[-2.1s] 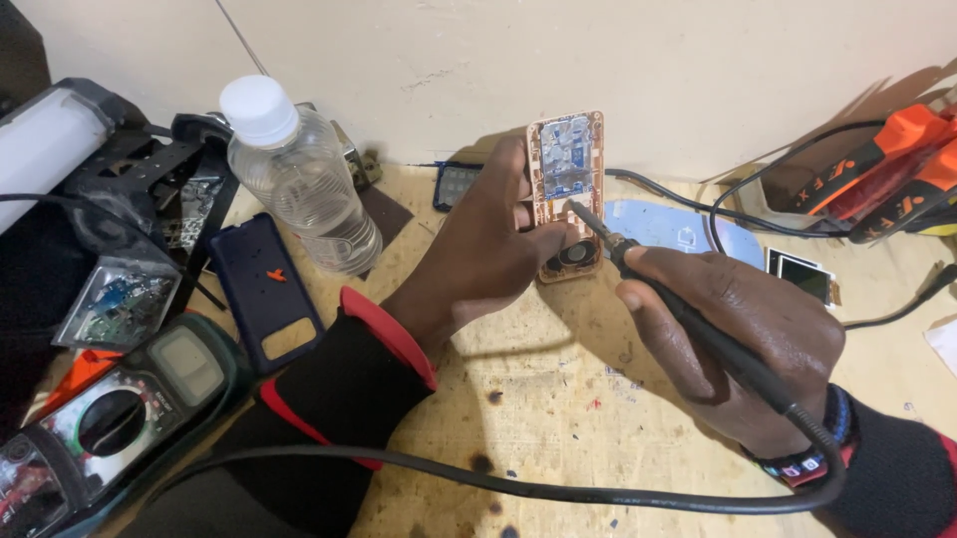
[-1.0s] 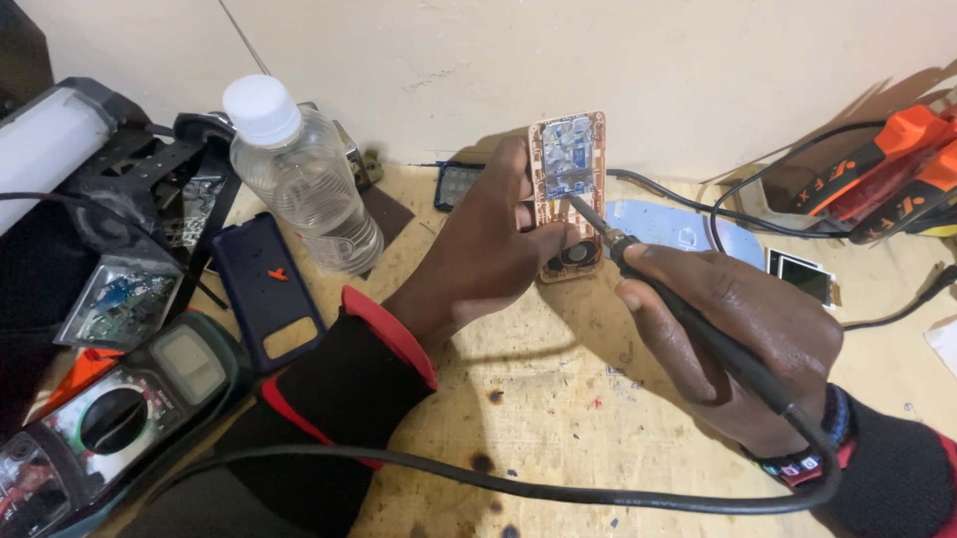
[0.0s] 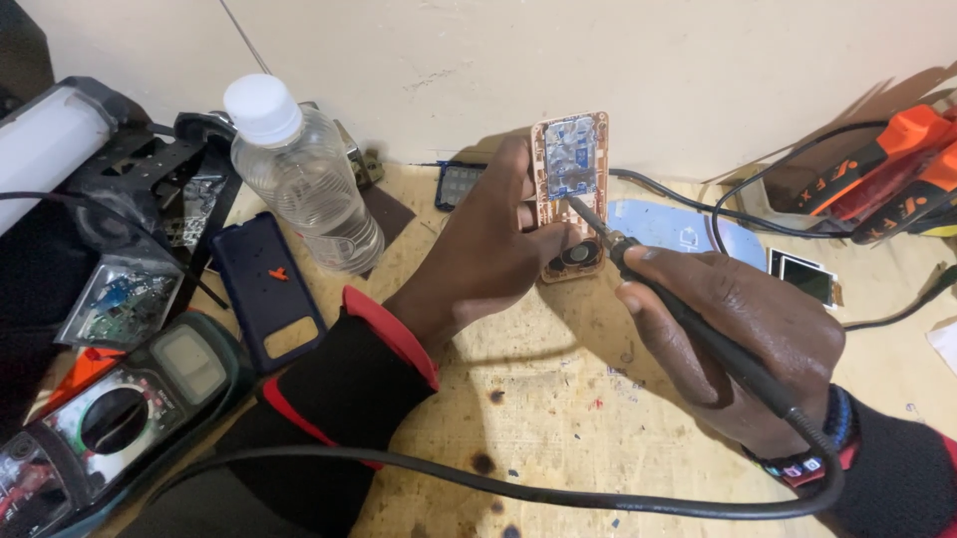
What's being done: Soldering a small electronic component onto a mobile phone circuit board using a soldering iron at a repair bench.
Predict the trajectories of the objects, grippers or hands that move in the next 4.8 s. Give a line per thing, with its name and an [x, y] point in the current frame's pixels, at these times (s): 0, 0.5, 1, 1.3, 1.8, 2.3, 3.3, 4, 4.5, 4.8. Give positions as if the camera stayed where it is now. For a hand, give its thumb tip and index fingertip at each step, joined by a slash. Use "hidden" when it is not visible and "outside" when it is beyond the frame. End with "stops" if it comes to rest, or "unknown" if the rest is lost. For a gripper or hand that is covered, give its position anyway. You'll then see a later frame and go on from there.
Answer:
left hand: [582, 225]/[552, 137] [581, 227]/[548, 133] [582, 226]/[549, 132] [581, 228]/[548, 130] [580, 225]/[558, 141] [580, 226]/[558, 136] [580, 228]/[543, 129] [580, 226]/[540, 128] [580, 227]/[566, 155] [581, 227]/[566, 136]

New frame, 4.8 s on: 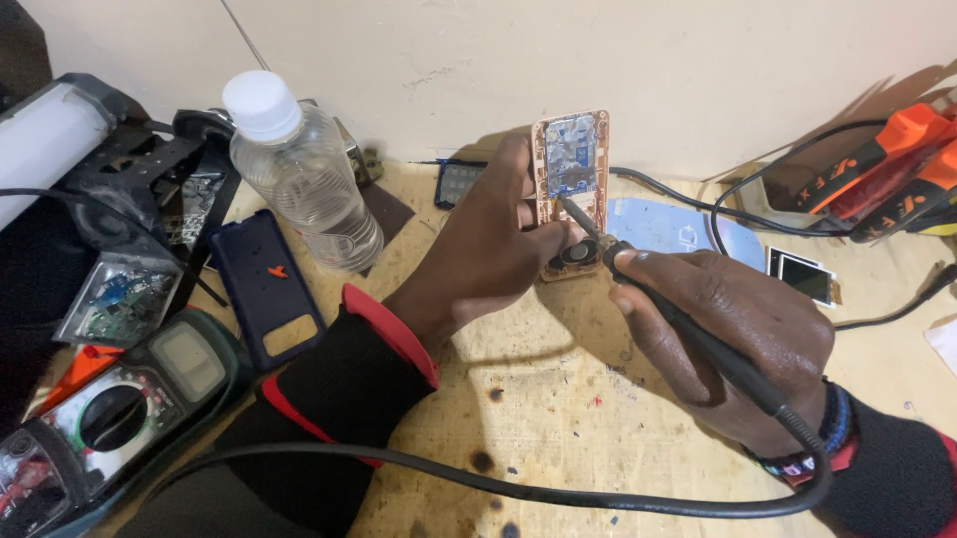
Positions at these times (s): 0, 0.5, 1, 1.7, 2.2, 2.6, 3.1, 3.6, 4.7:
soldering iron: [668, 308] [671, 311] [667, 309] [670, 312] [673, 313] [674, 313] [741, 288] [482, 120] [445, 126]
opened phone body with circuit board: [570, 196] [571, 196] [570, 196] [571, 196] [572, 195] [573, 196] [583, 219] [619, 287] [606, 284]
left hand: [581, 225]/[566, 134] [580, 224]/[561, 145] [582, 224]/[560, 138] [580, 225]/[566, 161] [583, 223]/[561, 137] [578, 224]/[551, 126] [610, 236]/[606, 160] [619, 269]/[606, 291] [613, 272]/[614, 285]
right hand: [624, 288]/[624, 265] [630, 294]/[627, 262] [622, 290]/[622, 267] [628, 296]/[626, 267] [632, 295]/[630, 265] [630, 290]/[626, 267] [681, 251]/[689, 217] [429, 145]/[434, 138] [396, 156]/[406, 175]

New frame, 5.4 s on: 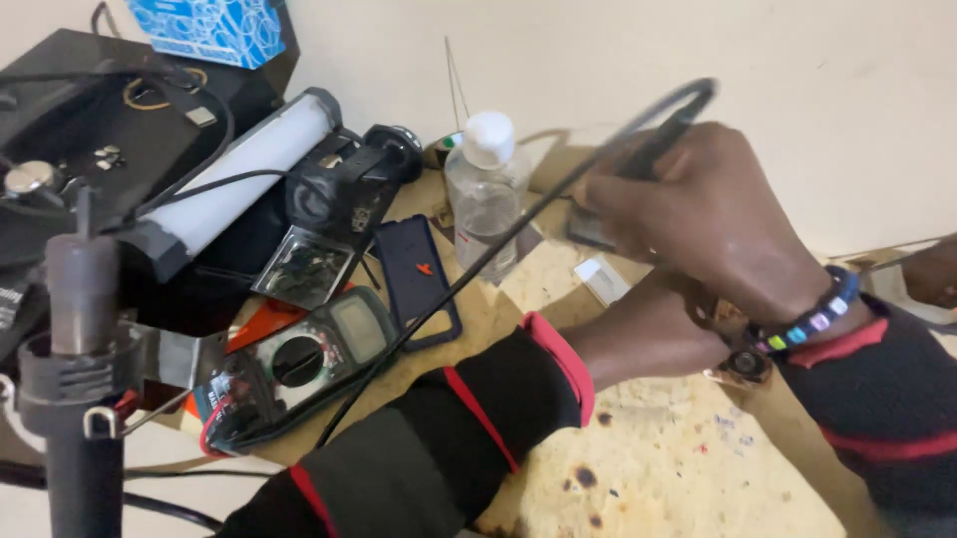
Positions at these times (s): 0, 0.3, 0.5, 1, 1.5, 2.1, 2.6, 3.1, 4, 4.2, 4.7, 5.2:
soldering iron: [628, 164] [629, 162] [649, 173] [787, 160] [698, 166] [609, 179] [926, 369] [842, 367] [830, 352] stops
opened phone body with circuit board: [739, 335] [740, 336] [745, 330] [745, 318] [749, 320] [749, 306] [731, 258] [712, 243] stops
left hand: [740, 333]/[718, 344] [784, 324]/[788, 327] [727, 337]/[718, 348] [756, 319]/[762, 279] [778, 319]/[753, 327] [751, 324]/[751, 333] [765, 272]/[739, 217] [721, 256]/[702, 186] [723, 259]/[714, 186] [721, 256]/[711, 184] [724, 257]/[715, 188] [724, 259]/[715, 191]
right hand: [598, 188]/[608, 228] [589, 185]/[588, 210] [612, 200]/[621, 230] [839, 154]/[776, 150] [706, 182]/[651, 180] [566, 192]/[573, 227] [858, 328]/[896, 291] [798, 343]/[814, 312] [786, 331]/[806, 303] stops

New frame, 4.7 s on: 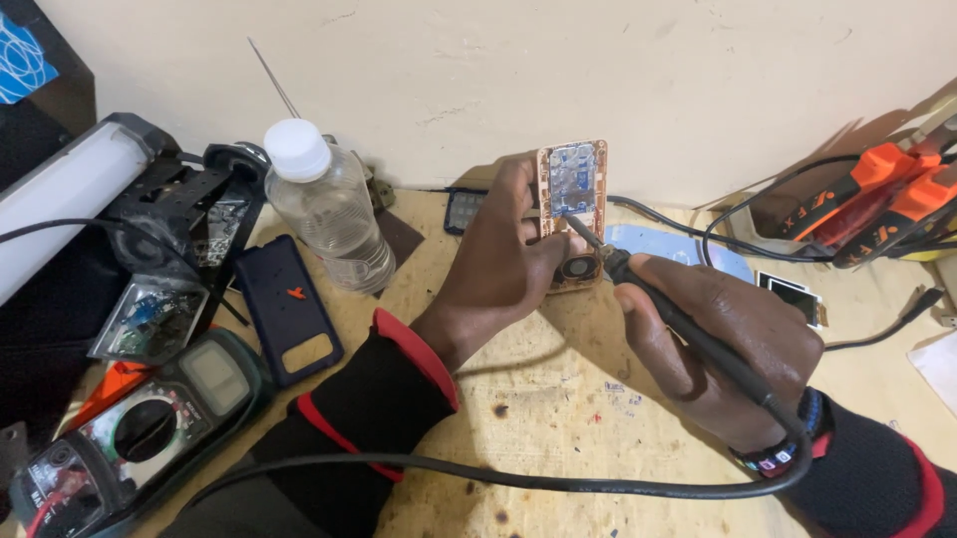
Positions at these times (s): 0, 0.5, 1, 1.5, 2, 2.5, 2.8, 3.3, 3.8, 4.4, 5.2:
soldering iron: [668, 311] [668, 310] [666, 311] [671, 310] [677, 309] [671, 306] [676, 308] [677, 306] [683, 310] [689, 305] [675, 209]
opened phone body with circuit board: [573, 217] [572, 216] [572, 215] [572, 215] [572, 216] [572, 215] [572, 215] [572, 216] [573, 216] [573, 215] [620, 290]
left hand: [579, 230]/[564, 161] [581, 232]/[565, 165] [579, 230]/[572, 169] [581, 231]/[572, 172] [583, 230]/[559, 159] [584, 229]/[564, 157] [585, 228]/[562, 160] [582, 231]/[570, 163] [585, 229]/[571, 167] [580, 231]/[568, 164] [599, 290]/[632, 286]
right hand: [630, 293]/[642, 268] [633, 293]/[640, 271] [632, 291]/[640, 272] [634, 289]/[644, 269] [639, 286]/[649, 266] [637, 287]/[644, 266] [639, 284]/[652, 264] [643, 278]/[650, 264] [643, 281]/[653, 267] [650, 274]/[658, 262] [607, 200]/[601, 190]

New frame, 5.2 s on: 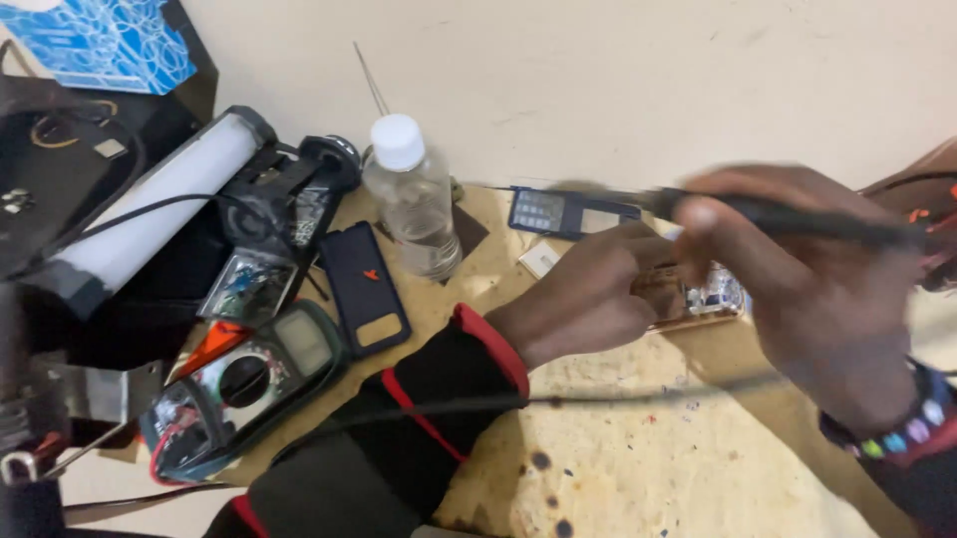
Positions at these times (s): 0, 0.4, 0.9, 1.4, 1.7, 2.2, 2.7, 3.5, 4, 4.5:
soldering iron: [755, 214] [554, 168] [708, 174] [700, 283] [696, 268] [689, 271] [814, 254] [783, 266] [783, 268] [774, 270]
opened phone body with circuit board: [680, 296] [664, 300] [679, 304] [663, 307] [669, 308] [654, 322] [629, 369] stops
small white display module with flex cable: [540, 260] [540, 260] [540, 260] [540, 260] [551, 274] [560, 256] [656, 266] [686, 283] stops
left hand: [659, 294]/[693, 293] [645, 304]/[623, 320] [677, 302]/[694, 288] [548, 267]/[582, 255] [534, 285]/[573, 265] [558, 265]/[559, 262] [694, 264]/[690, 265] [720, 284]/[732, 272] [725, 287]/[739, 284] [723, 294]/[731, 283]
right hand: [686, 202]/[679, 192] [506, 194]/[506, 219] [628, 163]/[637, 138] [681, 340]/[670, 312] [679, 348]/[660, 284] [646, 373]/[664, 298] [782, 289]/[750, 270] [760, 265]/[731, 250] [753, 269]/[731, 249] [750, 270]/[722, 258]

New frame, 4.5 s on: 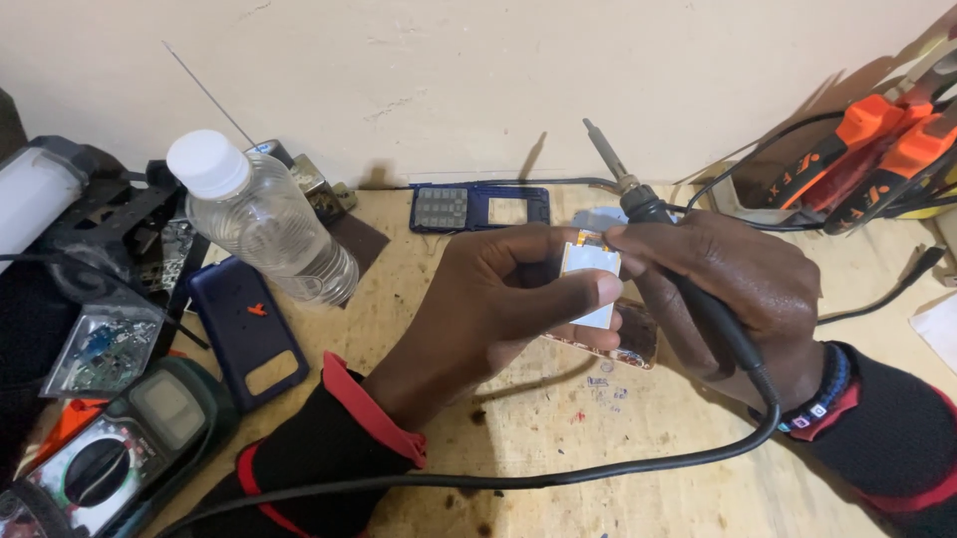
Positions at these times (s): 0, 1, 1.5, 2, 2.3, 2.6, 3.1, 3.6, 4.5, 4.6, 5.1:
soldering iron: [670, 251] [668, 251] [691, 246] [708, 270] [681, 273] [669, 270] [662, 263] stops
small white display module with flex cable: [589, 284] [526, 235] [499, 270] stops
left hand: [616, 289]/[630, 271] [542, 230]/[540, 250] [503, 249]/[512, 263] [501, 262]/[514, 266] [507, 262]/[507, 261] [502, 259]/[512, 263] [507, 257]/[510, 259] stops
right hand: [645, 255]/[616, 244] [636, 280]/[616, 219] [677, 270]/[651, 198] [676, 249]/[658, 251] [639, 259]/[635, 260] [634, 253]/[626, 255] [637, 247]/[637, 247] [634, 242]/[630, 251] [628, 246]/[629, 255] [629, 247]/[626, 254] [639, 249]/[630, 251]

